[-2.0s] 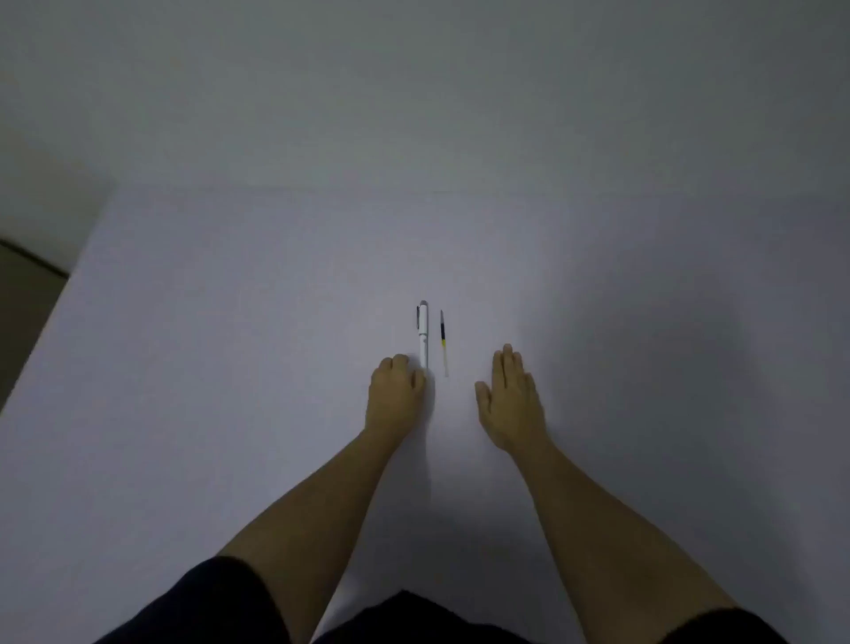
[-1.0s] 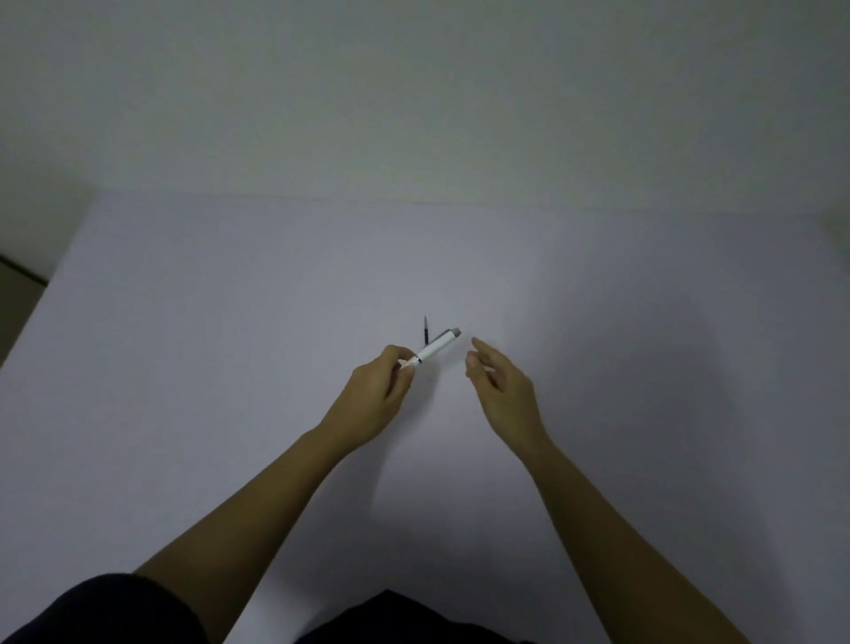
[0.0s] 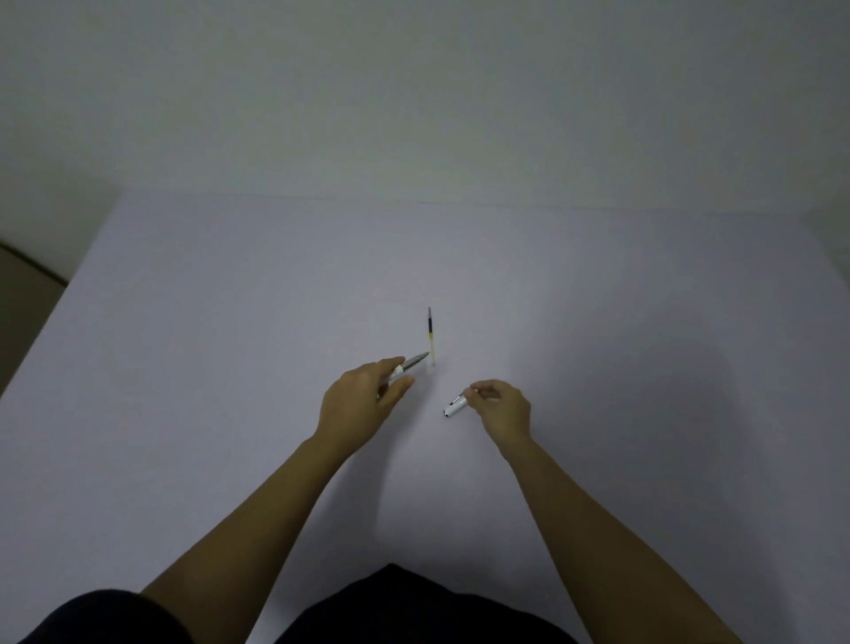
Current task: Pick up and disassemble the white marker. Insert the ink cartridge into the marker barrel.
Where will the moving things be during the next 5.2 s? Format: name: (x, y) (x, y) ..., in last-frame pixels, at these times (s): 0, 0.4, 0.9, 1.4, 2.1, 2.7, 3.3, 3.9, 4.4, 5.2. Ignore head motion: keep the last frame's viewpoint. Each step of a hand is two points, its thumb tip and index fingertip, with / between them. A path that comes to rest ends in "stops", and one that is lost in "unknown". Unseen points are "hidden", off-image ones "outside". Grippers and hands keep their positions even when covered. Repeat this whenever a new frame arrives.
white marker barrel: (392, 377) (401, 378) (411, 376) (427, 369) (430, 373) (433, 368) (430, 367) (430, 362) (427, 361) (410, 357)
silver cone pen tip section: (416, 360) (424, 362) (445, 362) (463, 358) (464, 364) (467, 360) (469, 356) (468, 353) (467, 349) (510, 285)
left hand: (409, 373)/(403, 353) (417, 371)/(415, 359) (421, 375)/(417, 378) (437, 375)/(426, 367) (436, 374)/(428, 364) (438, 373)/(432, 359) (432, 370)/(429, 357) (434, 368)/(431, 356) (433, 366)/(429, 359) (413, 360)/(423, 366)
right hand: (468, 393)/(472, 391) (464, 385)/(475, 388) (467, 334)/(458, 350) (447, 368)/(447, 351) (461, 359)/(463, 363) (462, 345)/(463, 358) (464, 354)/(462, 350) (463, 345)/(464, 347) (467, 345)/(467, 338) (518, 282)/(527, 264)

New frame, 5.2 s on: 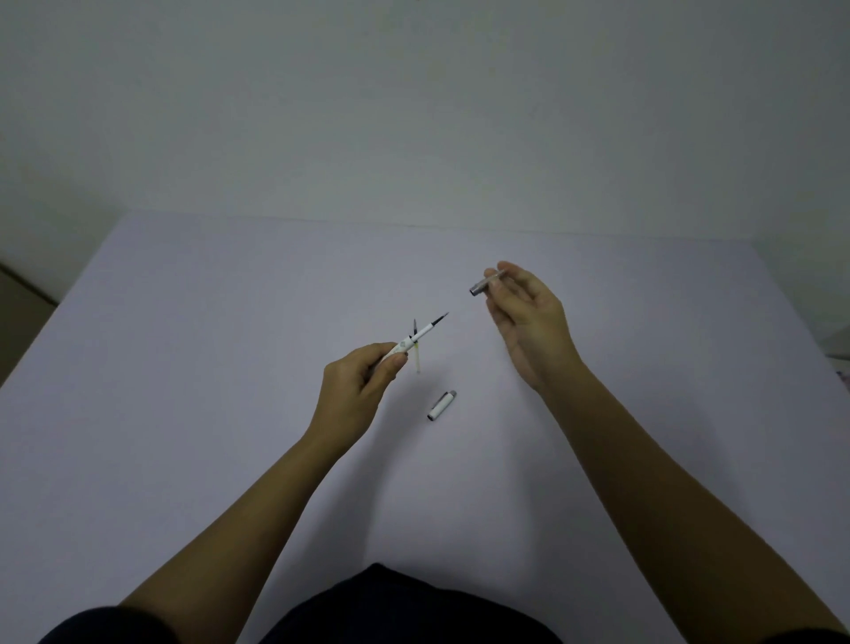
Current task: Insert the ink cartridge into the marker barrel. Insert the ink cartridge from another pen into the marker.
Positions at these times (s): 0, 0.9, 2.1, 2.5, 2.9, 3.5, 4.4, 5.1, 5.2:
white marker barrel: (397, 349) (389, 350) (383, 330) (384, 323) (377, 325) (366, 325) (400, 336) (392, 317) (388, 312)
silver cone pen tip section: (485, 283) (448, 409) (457, 415) (457, 415) (457, 415) (457, 415) (457, 415) (459, 418) (460, 421)
white ink cartridge with black tip: (424, 331) (411, 330) (439, 350) (432, 345) stops
clear ink cartridge with black and yellow bands: (417, 348) (417, 348) (417, 348) (417, 348) (415, 341) (420, 293) (431, 312) (420, 291) (415, 286)
left hand: (400, 353)/(409, 358) (394, 349)/(400, 357) (389, 324)/(394, 337) (389, 318)/(394, 327) (380, 319)/(385, 329) (369, 326)/(373, 317) (400, 344)/(398, 325) (391, 322)/(393, 315) (387, 320)/(387, 312)
right hand: (493, 283)/(500, 267) (459, 386)/(468, 391) (438, 330)/(443, 326) (428, 324)/(439, 326) (414, 327)/(422, 322) (430, 281)/(428, 281) (450, 298)/(446, 295) (463, 402)/(478, 402) (462, 403)/(476, 401)

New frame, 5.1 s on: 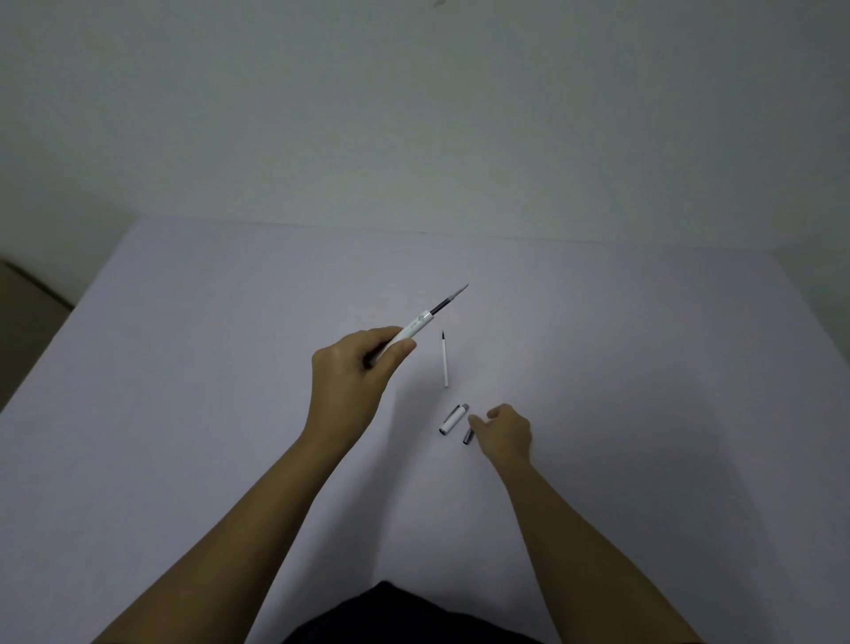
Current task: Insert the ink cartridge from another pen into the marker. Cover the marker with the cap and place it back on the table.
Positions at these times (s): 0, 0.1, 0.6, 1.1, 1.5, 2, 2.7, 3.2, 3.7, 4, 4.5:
white marker barrel: (406, 333) (402, 329) (401, 347) (404, 344) (406, 344) (404, 360) (414, 362) stops
silver cone pen tip section: (471, 433) (473, 436) (482, 301) (466, 300) (443, 321) (440, 349) (456, 352) (461, 358) (462, 357) (462, 355) (457, 353)
left hand: (406, 339)/(408, 332) (401, 337)/(402, 329) (402, 352)/(403, 344) (404, 350)/(405, 341) (405, 349)/(406, 339) (398, 368)/(402, 355) (410, 368)/(413, 357) stops
right hand: (476, 416)/(491, 416) (474, 418)/(489, 415) (494, 289)/(495, 283) (480, 285)/(479, 279) (453, 306)/(452, 308) (443, 337)/(443, 340) (448, 350)/(452, 346) (455, 362)/(461, 361) (459, 358)/(467, 362) (460, 362)/(467, 359) (454, 348)/(459, 354)

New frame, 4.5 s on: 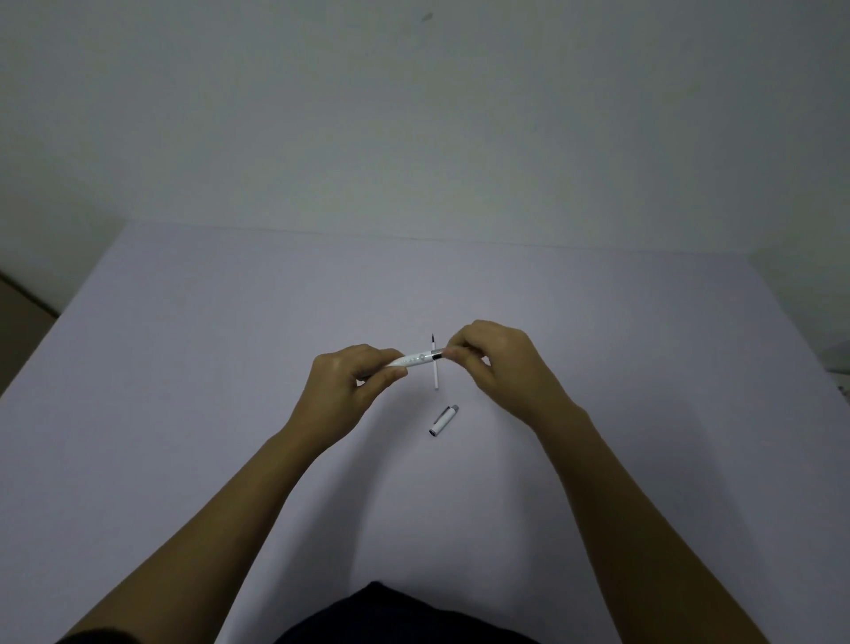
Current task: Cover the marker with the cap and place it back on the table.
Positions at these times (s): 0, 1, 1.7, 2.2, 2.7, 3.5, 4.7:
white marker barrel: (408, 361) (398, 355) (374, 349) (379, 348) (382, 353) (371, 351) (389, 348)
white marker cap with clip: (444, 420) (444, 420) (442, 424) (452, 364) (452, 318) (453, 303) (438, 320)
silver cone pen tip section: (445, 352) (435, 345) (417, 330) (422, 329) (422, 336) (411, 329) hidden
left hand: (403, 367)/(406, 356) (395, 359)/(396, 350) (373, 353)/(377, 342) (377, 351)/(381, 342) (378, 358)/(381, 347) (370, 356)/(372, 345) (387, 353)/(389, 342)
right hand: (443, 347)/(448, 354) (439, 332)/(434, 336) (440, 410)/(455, 408) (451, 356)/(450, 358) (469, 308)/(468, 308) (473, 285)/(471, 292) (459, 301)/(455, 313)

